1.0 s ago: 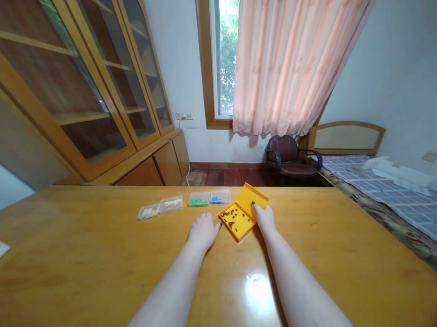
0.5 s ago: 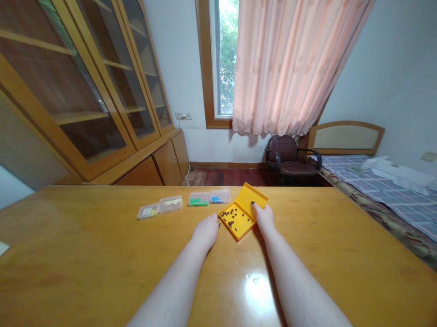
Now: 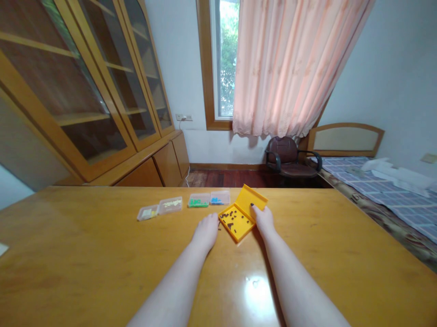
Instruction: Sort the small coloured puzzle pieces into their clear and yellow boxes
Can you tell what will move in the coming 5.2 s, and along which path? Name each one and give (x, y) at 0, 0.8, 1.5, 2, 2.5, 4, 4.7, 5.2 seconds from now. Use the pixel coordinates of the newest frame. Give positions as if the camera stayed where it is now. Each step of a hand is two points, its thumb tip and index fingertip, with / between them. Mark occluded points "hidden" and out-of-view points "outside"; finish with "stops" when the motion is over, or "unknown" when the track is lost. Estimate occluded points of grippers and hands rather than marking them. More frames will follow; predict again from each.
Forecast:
left hand: (218, 220)/(218, 223) (212, 219)/(208, 222) (216, 228)/(214, 233) (216, 225)/(212, 227) (217, 223)/(214, 225) stops

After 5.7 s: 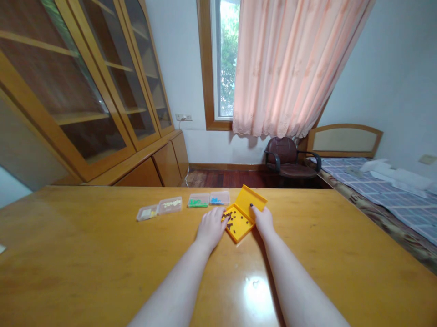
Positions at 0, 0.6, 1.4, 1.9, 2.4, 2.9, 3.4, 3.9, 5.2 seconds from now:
yellow hinged puzzle box: (241, 217) (243, 217) (251, 213) (250, 213) (249, 213) (249, 213) (248, 214) (248, 214) (245, 218)
bunch of dark brown puzzle pieces: (226, 217) (228, 216) (236, 213) (235, 213) (234, 213) (234, 214) (233, 214) (233, 215) (231, 220)
left hand: (224, 217)/(223, 213) (221, 220)/(222, 213) (229, 231)/(230, 217) (222, 223)/(219, 213) (221, 224)/(220, 224) (216, 221)/(209, 221) (216, 222)/(212, 224) (216, 222)/(212, 224) (222, 218)/(221, 224)
right hand: (251, 205)/(251, 204) (254, 204)/(254, 203) (263, 203)/(263, 202) (262, 203)/(263, 202) (262, 203)/(262, 202) (261, 203)/(262, 202) (261, 203)/(262, 203) (260, 203)/(260, 203) (256, 204)/(256, 203)

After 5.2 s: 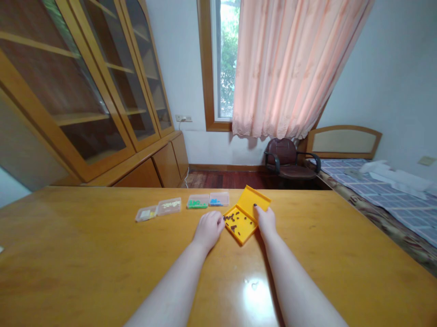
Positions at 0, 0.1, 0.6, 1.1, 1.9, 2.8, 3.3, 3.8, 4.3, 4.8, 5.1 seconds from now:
left hand: (221, 219)/(220, 225) (222, 220)/(221, 226) (219, 219)/(219, 218) (212, 221)/(205, 222) (214, 216)/(213, 220) (218, 226)/(216, 231) (223, 236)/(213, 228) (216, 226)/(216, 228) (212, 223)/(206, 223) (216, 228)/(216, 229) (216, 221)/(216, 226)

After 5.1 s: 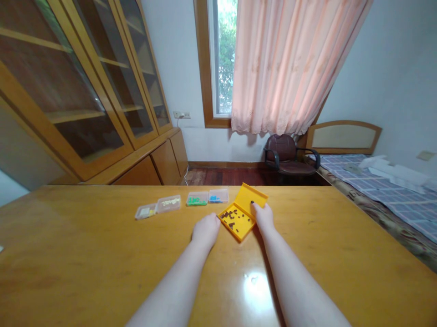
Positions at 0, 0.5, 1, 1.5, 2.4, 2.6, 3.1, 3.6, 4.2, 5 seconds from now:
yellow hinged puzzle box: (240, 216) (239, 217) (240, 216) (241, 217) (237, 219) (234, 220) (232, 218) (235, 225) (231, 231) (231, 231)
clear box of blue pieces: (218, 196) (218, 196) (218, 196) (218, 196) (218, 196) (218, 196) (218, 196) (218, 196) (220, 196) (232, 220)
left hand: (216, 218)/(216, 223) (209, 208)/(209, 201) (211, 233)/(210, 235) (221, 222)/(220, 225) (224, 219)/(209, 197) (214, 210)/(206, 196) (221, 217)/(218, 203) (226, 222)/(226, 210) (221, 201)/(219, 188) (224, 223)/(230, 207)
right hand: (252, 202)/(253, 201) (251, 203)/(251, 201) (252, 202)/(252, 200) (251, 202)/(252, 201) (249, 206)/(245, 207) (238, 217)/(237, 218) (231, 237)/(227, 219) (235, 216)/(231, 223) (241, 257)/(246, 226) (242, 254)/(246, 224)

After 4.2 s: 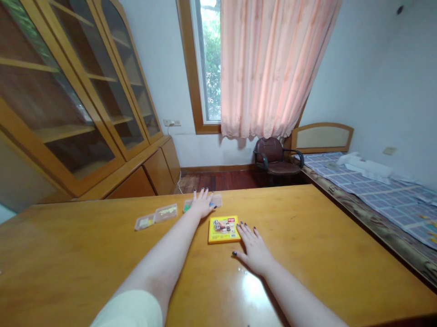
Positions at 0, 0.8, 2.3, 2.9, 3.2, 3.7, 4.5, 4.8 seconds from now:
clear box of blue pieces: (214, 202) (226, 223) (226, 230) stops
clear box of cream pieces: (166, 213) (166, 213) (166, 213) (191, 227) (210, 212) (226, 220) stops
small clear box of yellow pieces: (145, 222) (145, 222) (145, 222) (145, 222) (145, 222) (145, 222) (191, 215) (229, 216)
left hand: (215, 206)/(213, 194) (219, 227)/(223, 211) (205, 216)/(204, 202) (190, 234)/(192, 220) (208, 220)/(210, 206) (199, 214)/(196, 201) (195, 220)/(191, 206) (233, 220)/(232, 206)
right hand: (235, 254)/(238, 227) (235, 252)/(238, 225) (237, 248)/(240, 224) stops

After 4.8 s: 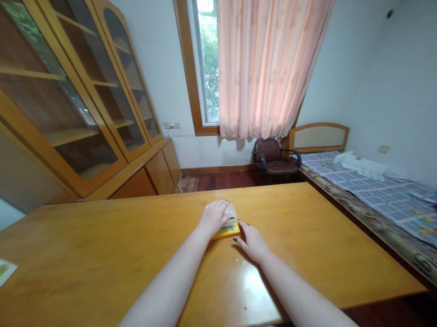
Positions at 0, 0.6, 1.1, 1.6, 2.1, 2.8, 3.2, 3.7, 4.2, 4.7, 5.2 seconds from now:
yellow hinged puzzle box: (226, 230) (226, 230) (226, 230) (224, 227) (230, 222) (277, 209) (283, 208) stops
clear box of blue pieces: (225, 224) (225, 224) (225, 224) (225, 223) (230, 220) (278, 207) (284, 206) stops
clear box of green pieces: (225, 218) (225, 218) (225, 218) (224, 219) (229, 215) (279, 203) (285, 202) stops
clear box of cream pieces: (225, 215) (225, 215) (225, 215) (224, 214) (230, 211) (280, 199) (286, 198) stops
small clear box of yellow pieces: (227, 211) (226, 210) (224, 210) (224, 209) (230, 206) (281, 195) (288, 195) stops
left hand: (231, 215)/(230, 202) (218, 219)/(215, 205) (219, 220)/(212, 205) (218, 239)/(210, 212) (219, 236)/(209, 213) (218, 234)/(212, 215) (218, 233)/(213, 216) (219, 229)/(213, 215) (220, 227)/(210, 214) unknown
right hand: (236, 239)/(237, 221) (233, 246)/(237, 218) (233, 246)/(237, 218) (232, 238)/(236, 213) (236, 233)/(241, 208) (272, 215)/(295, 209) (278, 214)/(304, 211) (240, 237)/(252, 218) unknown

